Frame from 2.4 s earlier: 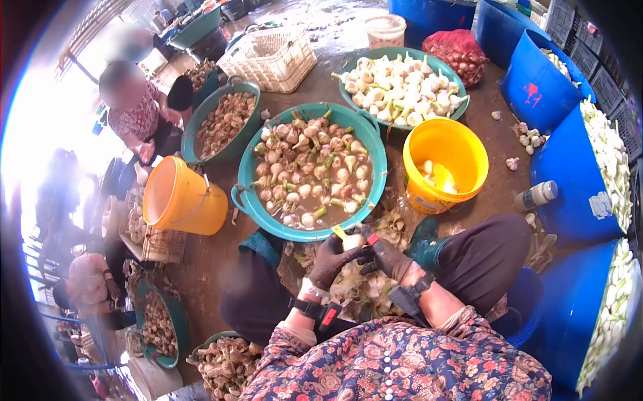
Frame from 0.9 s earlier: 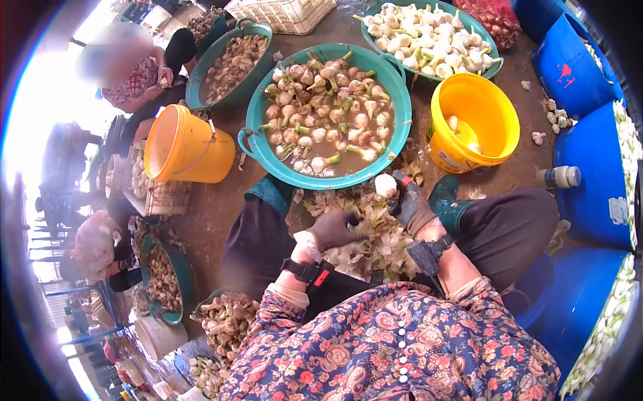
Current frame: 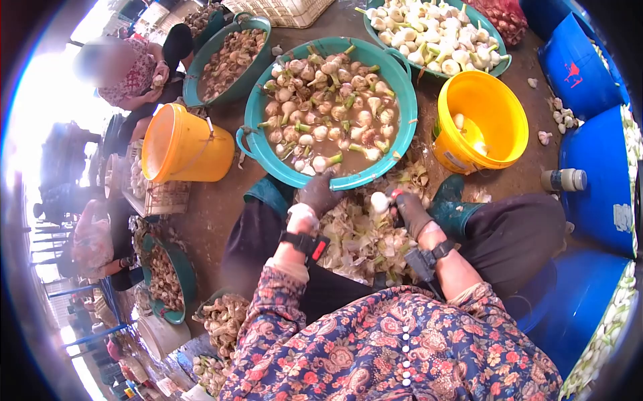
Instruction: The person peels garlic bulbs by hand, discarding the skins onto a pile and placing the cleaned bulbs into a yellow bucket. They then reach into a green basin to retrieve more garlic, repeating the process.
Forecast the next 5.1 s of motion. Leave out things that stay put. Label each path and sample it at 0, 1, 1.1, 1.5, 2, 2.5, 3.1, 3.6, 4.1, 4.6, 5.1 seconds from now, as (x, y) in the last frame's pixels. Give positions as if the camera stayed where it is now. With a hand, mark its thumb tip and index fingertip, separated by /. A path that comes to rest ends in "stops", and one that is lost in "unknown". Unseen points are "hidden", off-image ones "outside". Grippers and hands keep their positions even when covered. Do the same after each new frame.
small knife with red band: (396, 193) (401, 184) (402, 182) (399, 183) (383, 213) (420, 173) (407, 179) (408, 179) (396, 187) (411, 179) (412, 182)
garlic bulb: hidden (370, 186) (372, 187) (389, 199) (372, 192) (398, 182) (384, 185) (385, 189) (379, 183) (376, 181) (383, 177)
left hand: (341, 192)/(331, 176) (376, 192)/(373, 180) (376, 189)/(375, 179) (381, 206)/(379, 190) (362, 201)/(358, 185) (356, 267)/(356, 266) (382, 206)/(378, 202) (377, 218)/(374, 215) (372, 194)/(370, 191) (338, 196)/(333, 193) (340, 193)/(349, 185)
right hand: (392, 188)/(387, 197) (394, 174)/(389, 192) (397, 172)/(392, 189) (389, 173)/(387, 192) (378, 204)/(371, 183) (412, 166)/(397, 167) (404, 173)/(399, 188) (401, 173)/(392, 185) (389, 177)/(396, 187) (408, 173)/(392, 174) (408, 173)/(390, 180)

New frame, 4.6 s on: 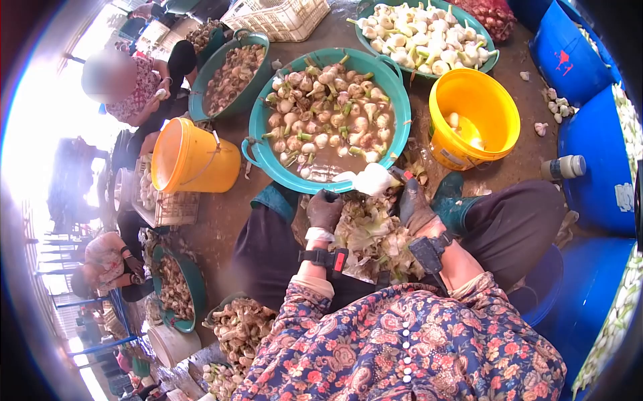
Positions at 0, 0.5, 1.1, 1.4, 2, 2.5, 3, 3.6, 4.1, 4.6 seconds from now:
small knife with red band: (405, 174) (407, 178) (468, 140) (406, 165) (408, 167) (386, 180) (395, 187) (391, 191) (378, 217) (413, 177)
garlic bulb: (374, 180) (380, 177) (472, 108) (468, 125) hidden hidden hidden hidden hidden hidden
garlic bulb: hidden hidden hidden hidden hidden (377, 181) (372, 190) (385, 202) (357, 200) (397, 185)
left hand: (339, 198)/(334, 195) (338, 191)/(346, 183) (361, 170)/(352, 172) (380, 154)/(367, 156) (382, 152)/(383, 149) (386, 193)/(377, 177) (384, 207)/(374, 190) (376, 206)/(372, 198) (347, 198)/(353, 196) (340, 226)/(347, 222)
right hand: (401, 169)/(387, 172) (403, 170)/(386, 178) (469, 128)/(443, 141) (402, 152)/(390, 173) (406, 151)/(393, 171) (383, 175)/(390, 179) (386, 177)/(383, 194) (385, 187)/(381, 195) (377, 206)/(364, 189) (407, 170)/(404, 181)

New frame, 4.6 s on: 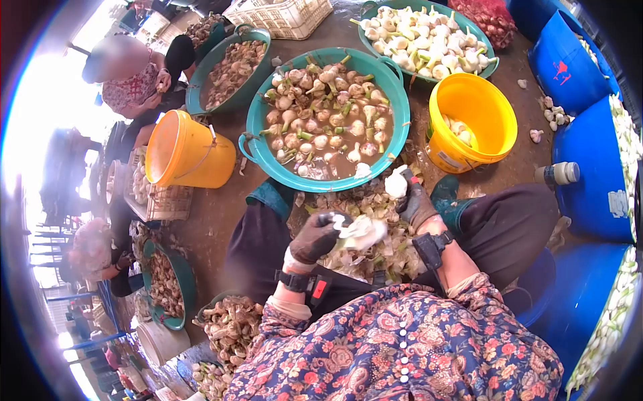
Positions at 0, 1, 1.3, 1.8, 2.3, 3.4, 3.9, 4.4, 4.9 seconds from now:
small knife with red band: (412, 177) (411, 173) (413, 171) (415, 172) (411, 177) (388, 180) (394, 182) (377, 206) (405, 177)
garlic bulb: (396, 184) (392, 176) (395, 168) (395, 169) (392, 181) hidden hidden hidden hidden
garlic bulb: hidden hidden hidden hidden hidden (374, 180) (383, 192) (363, 189) (385, 183)
left hand: (341, 223)/(347, 219) (366, 157)/(358, 165) (393, 171)/(384, 168) (363, 179)/(360, 179) (354, 168)/(366, 181) (386, 192)/(377, 172) (379, 198)/(374, 177) (348, 182)/(354, 184) (361, 250)/(358, 241)
right hand: (406, 170)/(403, 181) (409, 164)/(398, 174) (412, 162)/(400, 171) (410, 165)/(399, 165) (406, 173)/(394, 174) (380, 173)/(384, 178) (387, 174)/(380, 189) (377, 200)/(367, 185) (402, 173)/(389, 173)

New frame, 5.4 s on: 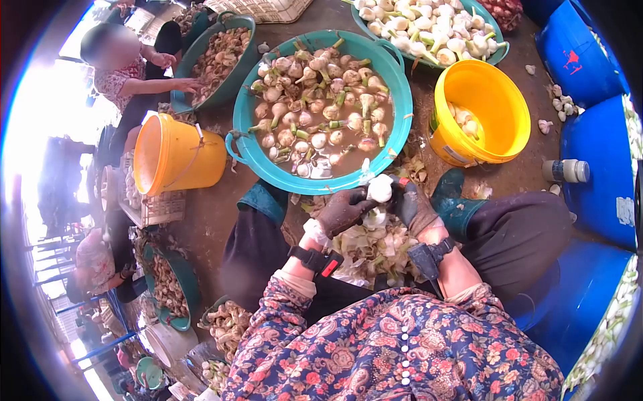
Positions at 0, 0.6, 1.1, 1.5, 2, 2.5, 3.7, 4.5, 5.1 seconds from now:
small knife with red band: (402, 181) (402, 183) (425, 163) (393, 174) (396, 187) (397, 196) (388, 197) (388, 202) (388, 196)
garlic bulb: (380, 188) (385, 191) (392, 155) hidden hidden hidden hidden hidden hidden
garlic bulb: hidden hidden hidden (366, 170) (372, 194) (381, 210) (370, 197) (363, 205) (367, 206)
left hand: (378, 206)/(377, 198) (381, 228)/(381, 227) (338, 163)/(324, 149) (379, 176)/(372, 163) (375, 202)/(371, 183) (372, 201)/(371, 194) (359, 215)/(361, 204) (356, 198)/(367, 195) (368, 211)/(366, 202)
right hand: (395, 180)/(385, 179) (398, 179)/(388, 183) (421, 147)/(405, 149) (387, 164)/(385, 175) (389, 177)/(380, 188) (381, 202)/(372, 199) (379, 194)/(375, 181) (377, 198)/(373, 204) (377, 191)/(369, 182)

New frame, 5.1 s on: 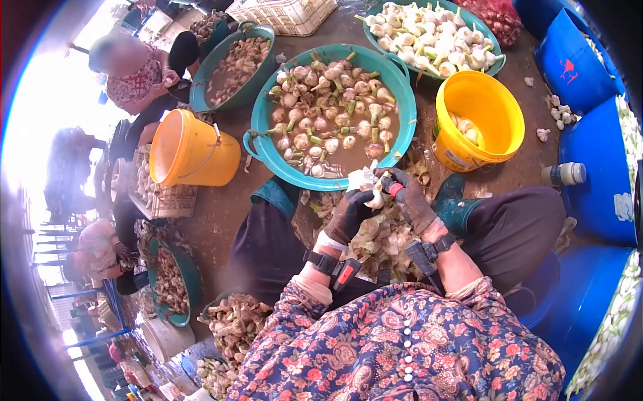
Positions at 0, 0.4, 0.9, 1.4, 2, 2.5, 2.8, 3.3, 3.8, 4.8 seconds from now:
small knife with red band: (393, 186) (403, 177) (392, 185) (390, 175) (396, 184) (389, 186) (390, 193) (376, 206) (421, 169) (404, 175)
garlic bulb: (374, 195) (380, 181) (377, 198) hidden hidden hidden hidden hidden hidden hidden
garlic bulb: hidden hidden hidden (359, 170) (368, 187) (376, 195) (373, 193) (362, 198) (402, 174) (387, 185)
left hand: (374, 200)/(373, 193) (374, 254)/(372, 241) (327, 171)/(312, 168) (369, 177)/(360, 168) (378, 191)/(376, 185) (380, 200)/(375, 188) (365, 187)/(367, 187) (356, 188)/(359, 187) (371, 248)/(373, 244) (383, 222)/(369, 206)
right hand: (383, 181)/(376, 173) (396, 169)/(390, 161) (385, 179)/(385, 185) (383, 171)/(385, 177) (389, 175)/(384, 191) (381, 180)/(380, 194) (381, 187)/(375, 184) (371, 198)/(367, 189) (414, 157)/(406, 164) (398, 169)/(397, 182)

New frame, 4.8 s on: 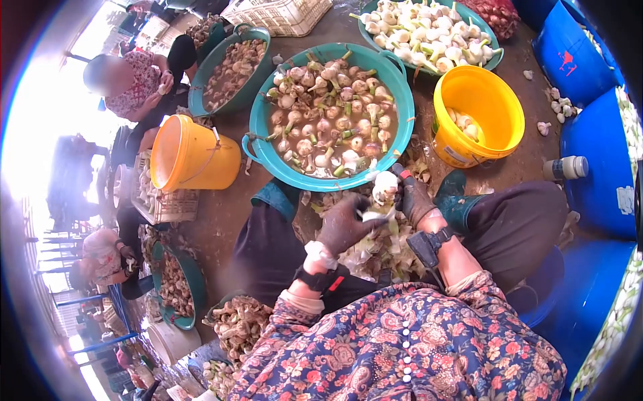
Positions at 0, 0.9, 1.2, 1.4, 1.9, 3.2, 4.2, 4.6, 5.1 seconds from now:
small knife with red band: (403, 173) (403, 178) (406, 180) (401, 173) (409, 160) (402, 185) (386, 201) (421, 174) (390, 192)
garlic bulb: hidden hidden hidden hidden (371, 158) (379, 191) (362, 197) (404, 183) (375, 199)
left hand: (382, 222)/(368, 206) (375, 190)/(357, 187) (389, 184)/(386, 197) (380, 183)/(378, 181) (370, 165)/(369, 160) (390, 210)/(381, 185) (346, 190)/(353, 187) (357, 249)/(362, 238) (390, 209)/(365, 172)
right hand: (396, 168)/(396, 181) (399, 171)/(395, 184) (389, 184)/(390, 189) (397, 167)/(395, 179) (405, 146)/(395, 159) (390, 183)/(383, 183) (381, 197)/(376, 189) (414, 167)/(400, 169) (383, 184)/(384, 197)

